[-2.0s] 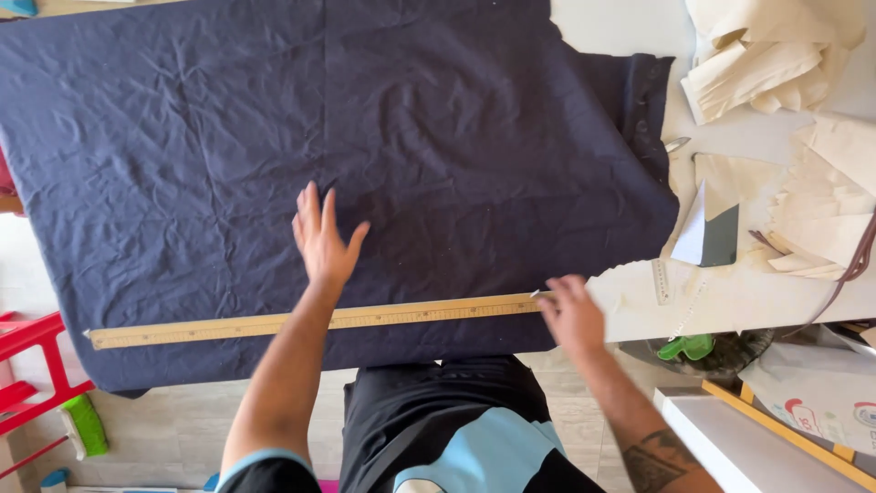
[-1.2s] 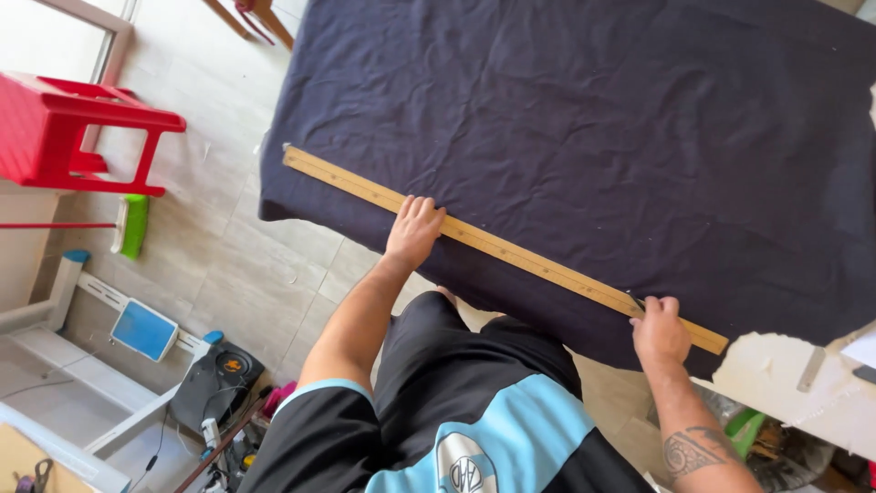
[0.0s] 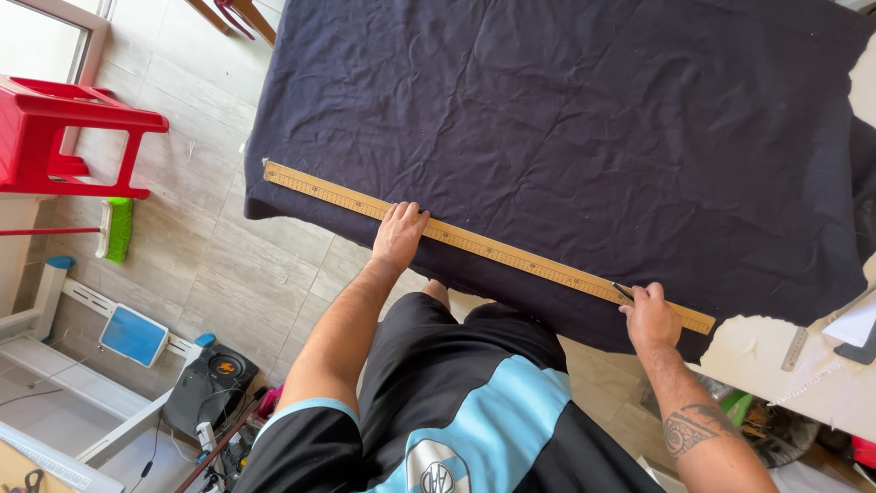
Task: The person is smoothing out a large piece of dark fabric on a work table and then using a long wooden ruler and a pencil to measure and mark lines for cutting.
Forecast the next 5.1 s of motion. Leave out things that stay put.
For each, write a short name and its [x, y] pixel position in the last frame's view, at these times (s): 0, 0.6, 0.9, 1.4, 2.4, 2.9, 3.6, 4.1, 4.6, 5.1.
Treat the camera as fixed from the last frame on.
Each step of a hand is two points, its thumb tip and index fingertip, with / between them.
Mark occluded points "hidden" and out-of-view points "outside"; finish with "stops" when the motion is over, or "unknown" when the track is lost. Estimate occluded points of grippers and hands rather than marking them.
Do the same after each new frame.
long wooden ruler: [486, 248] [494, 248] [497, 249] [494, 247] [495, 244] [492, 246] [483, 251] [486, 268] [500, 213] [558, 162]
black pencil: [624, 290] [627, 297] [623, 298] [615, 293] [598, 282] [597, 279] [589, 284] [593, 318] [605, 313] [638, 273]
left hand: [421, 231]/[427, 215] [425, 218]/[429, 215] [420, 226]/[430, 216] [381, 261]/[394, 229] [391, 273]/[392, 245] [390, 277]/[391, 246] [388, 277]/[390, 246] [389, 275]/[388, 246] [389, 274]/[388, 246] [405, 275]/[408, 229]
right hand: [623, 309]/[634, 290] [626, 314]/[639, 293] [622, 314]/[635, 294] [584, 328]/[601, 305] [591, 300]/[609, 279] [593, 300]/[610, 284] [589, 310]/[604, 289] [594, 328]/[608, 316] [594, 327]/[616, 318] [619, 295]/[644, 288]

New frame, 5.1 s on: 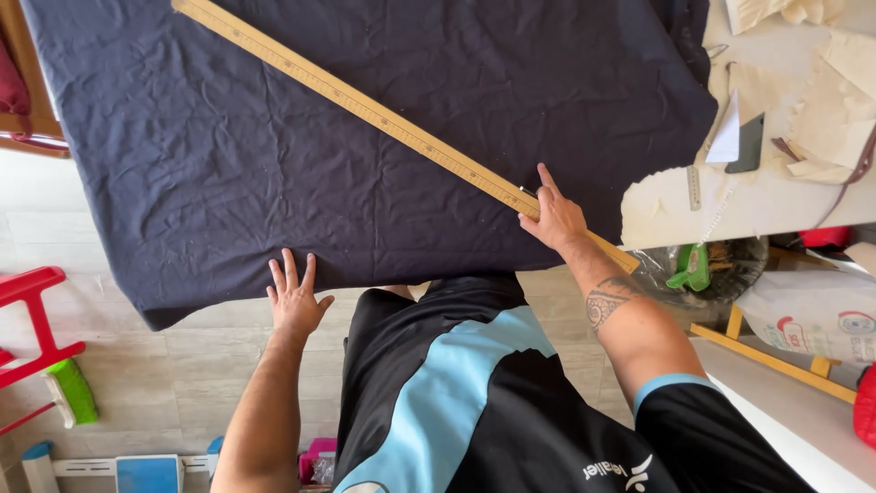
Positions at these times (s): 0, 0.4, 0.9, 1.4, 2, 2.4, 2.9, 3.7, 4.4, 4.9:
dark navy fabric: [383, 144] [383, 144] [383, 144] [383, 144] [383, 144] [383, 144] [383, 144] [330, 132] [367, 124] [367, 124]
long wooden ruler: [404, 131] [426, 136] [416, 124] [406, 126] [373, 133] [331, 128] [307, 133] [315, 150] [505, 199] [656, 194]
black pencil: [528, 193] [542, 192] [548, 188] [550, 207] [527, 197] [475, 243] [474, 313] [440, 321] [515, 344] [653, 362]
left hand: [332, 301]/[311, 259] [330, 300]/[313, 258] [330, 297]/[314, 256] [329, 298]/[313, 257] [329, 283]/[316, 262] [166, 280]/[145, 291] [110, 271]/[164, 267] [106, 270]/[94, 259] [284, 205]/[257, 164] [537, 97]/[526, 46]
right hand: [522, 222]/[541, 203] [535, 221]/[558, 203] [538, 223]/[560, 202] [537, 234]/[556, 213] [515, 225]/[532, 205] [453, 261]/[477, 254] [448, 321]/[477, 338] [418, 327]/[439, 347] [485, 343]/[507, 355] [621, 356]/[644, 363]

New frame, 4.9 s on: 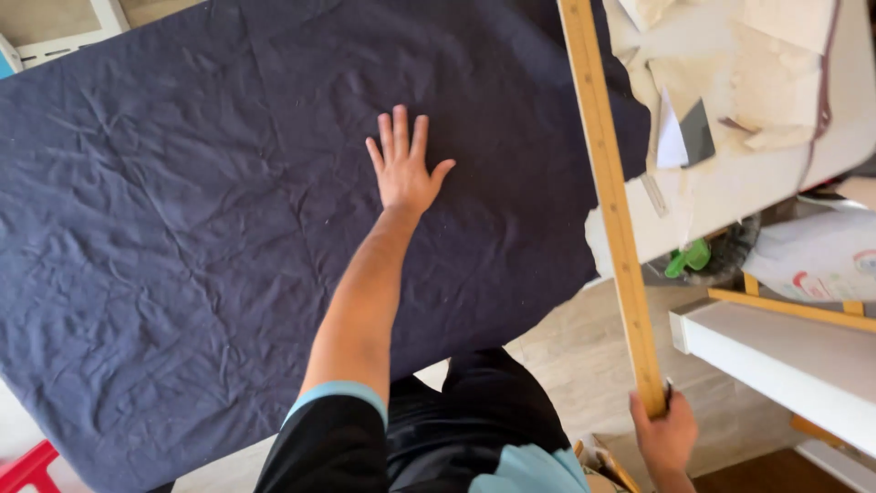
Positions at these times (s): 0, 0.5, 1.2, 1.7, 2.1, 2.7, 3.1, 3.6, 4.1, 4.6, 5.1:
dark navy fabric: [308, 226] [325, 209] [329, 197] [339, 175] [351, 177] [351, 177] [351, 177] [351, 177] [347, 183] [312, 206] [343, 190]
long wooden ruler: [613, 212] [617, 196] [637, 210] [668, 212] [663, 224] [720, 207] [673, 187] [668, 212] [659, 220] [718, 229] [542, 138]
black pencil: [668, 392] [685, 390] [680, 403] [672, 397] [671, 421] [686, 392] [683, 372] [680, 392] [677, 396] [667, 436] [600, 342]
black-handled metal scissors: hidden [627, 49] [627, 49] [627, 49] [554, 60] [433, 80] [326, 184] stops
left hand: [452, 163]/[422, 118] [542, 136]/[529, 85] [560, 114]/[566, 118] [592, 82]/[598, 75] [620, 58]/[629, 63] [355, 73]/[349, 71] [363, 150]/[323, 117] [524, 115]/[532, 102] [578, 77]/[586, 79] [634, 81]/[676, 37] [310, 339]/[274, 312]
right hand: [633, 394]/[659, 393] [648, 391]/[677, 391] [645, 397]/[672, 402] [642, 390]/[661, 397] [637, 413]/[662, 421] [653, 381]/[677, 391] [650, 363]/[674, 366] [647, 385]/[669, 393] [645, 391]/[668, 397] [627, 424]/[651, 434] [565, 351]/[589, 350]

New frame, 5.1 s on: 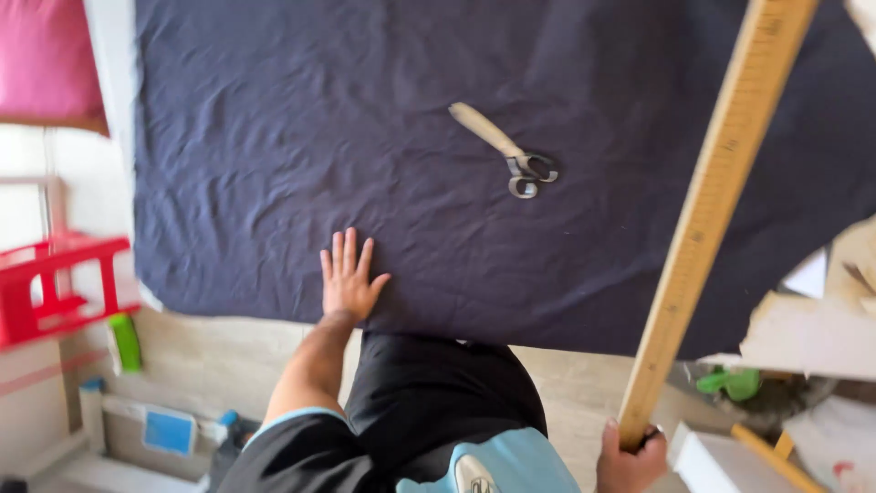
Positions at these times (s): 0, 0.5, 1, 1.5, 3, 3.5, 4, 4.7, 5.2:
dark navy fabric: [479, 164] [479, 164] [481, 155] [474, 179] [369, 129] [362, 65] [306, 39] [120, 34] [120, 34]
long wooden ruler: [705, 219] [468, 163] [485, 193] [477, 235] [316, 160] [347, 190] [377, 220] [115, 146] [186, 155]
black pencil: [650, 434] [554, 345] [497, 409] [478, 426] [269, 356] [213, 365] [152, 375] [119, 364] hidden
left hand: [394, 279]/[379, 241] [266, 260]/[225, 248] [206, 241]/[202, 246] [213, 259]/[213, 257] [138, 70]/[145, 62] outside outside outside outside
right hand: [610, 422]/[634, 434] [525, 356]/[550, 353] [468, 402]/[490, 413] [453, 419]/[476, 432] [244, 346]/[269, 356] unknown

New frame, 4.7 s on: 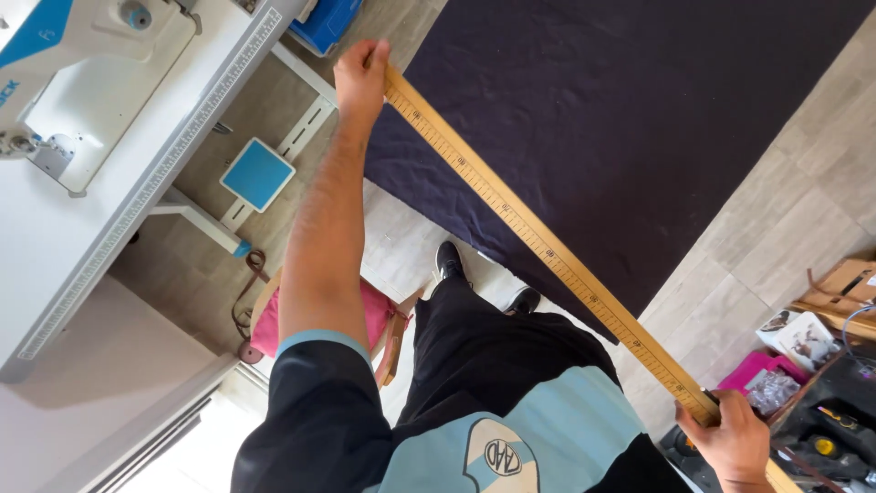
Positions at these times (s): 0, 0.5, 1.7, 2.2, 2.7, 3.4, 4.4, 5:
dark navy fabric: [602, 130] [602, 130] [602, 130] [602, 130] [602, 130] [561, 163] [569, 170] [569, 170]
long wooden ruler: [564, 266] [524, 269] [523, 247] [604, 219] [574, 235] [567, 283] [521, 250] [506, 248]
black pencil: [712, 396] hidden hidden [709, 388] [706, 388] [690, 411] [650, 308] [634, 317]
left hand: [385, 43]/[387, 58] [199, 101]/[213, 115] [212, 96]/[226, 130] [281, 223]/[284, 218] [358, 173]/[338, 177] [338, 157]/[326, 142] [388, 281]/[378, 281] [419, 295]/[407, 292]
right hand: [681, 407]/[716, 403] [666, 418]/[696, 410] [645, 407]/[674, 403] [673, 392]/[705, 401] [672, 397]/[705, 395] [662, 423]/[692, 423] [642, 333]/[657, 313] [626, 338]/[641, 319]

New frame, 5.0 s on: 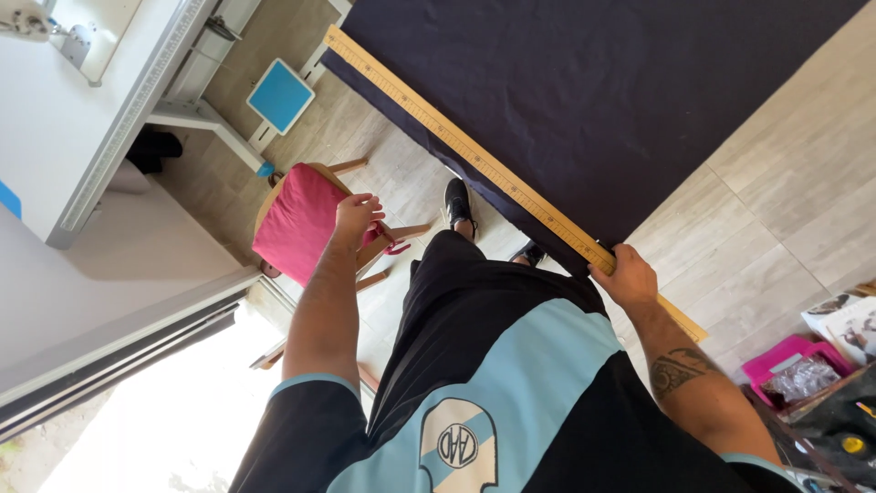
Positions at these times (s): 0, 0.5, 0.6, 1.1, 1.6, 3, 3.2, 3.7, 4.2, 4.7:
dark navy fabric: [582, 96] [582, 96] [582, 96] [582, 96] [582, 96] [582, 96] [582, 96] [582, 96] [606, 141] [615, 154]
long wooden ruler: [515, 186] [507, 187] [506, 185] [533, 180] stops
black pencil: [605, 248] [605, 249] [606, 247] [721, 279] [737, 275] [822, 439] [835, 427] [803, 410] [783, 424] [780, 396]
left hand: [375, 198]/[369, 197] [396, 191]/[390, 189] [398, 190]/[392, 188] [416, 214]/[409, 210] [422, 303]/[415, 299] [558, 381]/[546, 368] [583, 376]/[568, 359] [587, 286]/[543, 269] [597, 283]/[587, 272] [608, 284]/[602, 283]
right hand: [590, 268]/[614, 252] [604, 253]/[611, 260] [606, 253]/[614, 261] [715, 282]/[714, 285] [726, 274]/[730, 280] [814, 441]/[812, 445] [828, 429]/[824, 439] [795, 413]/[792, 423] [775, 427]/[778, 452] [774, 401]/[770, 411]

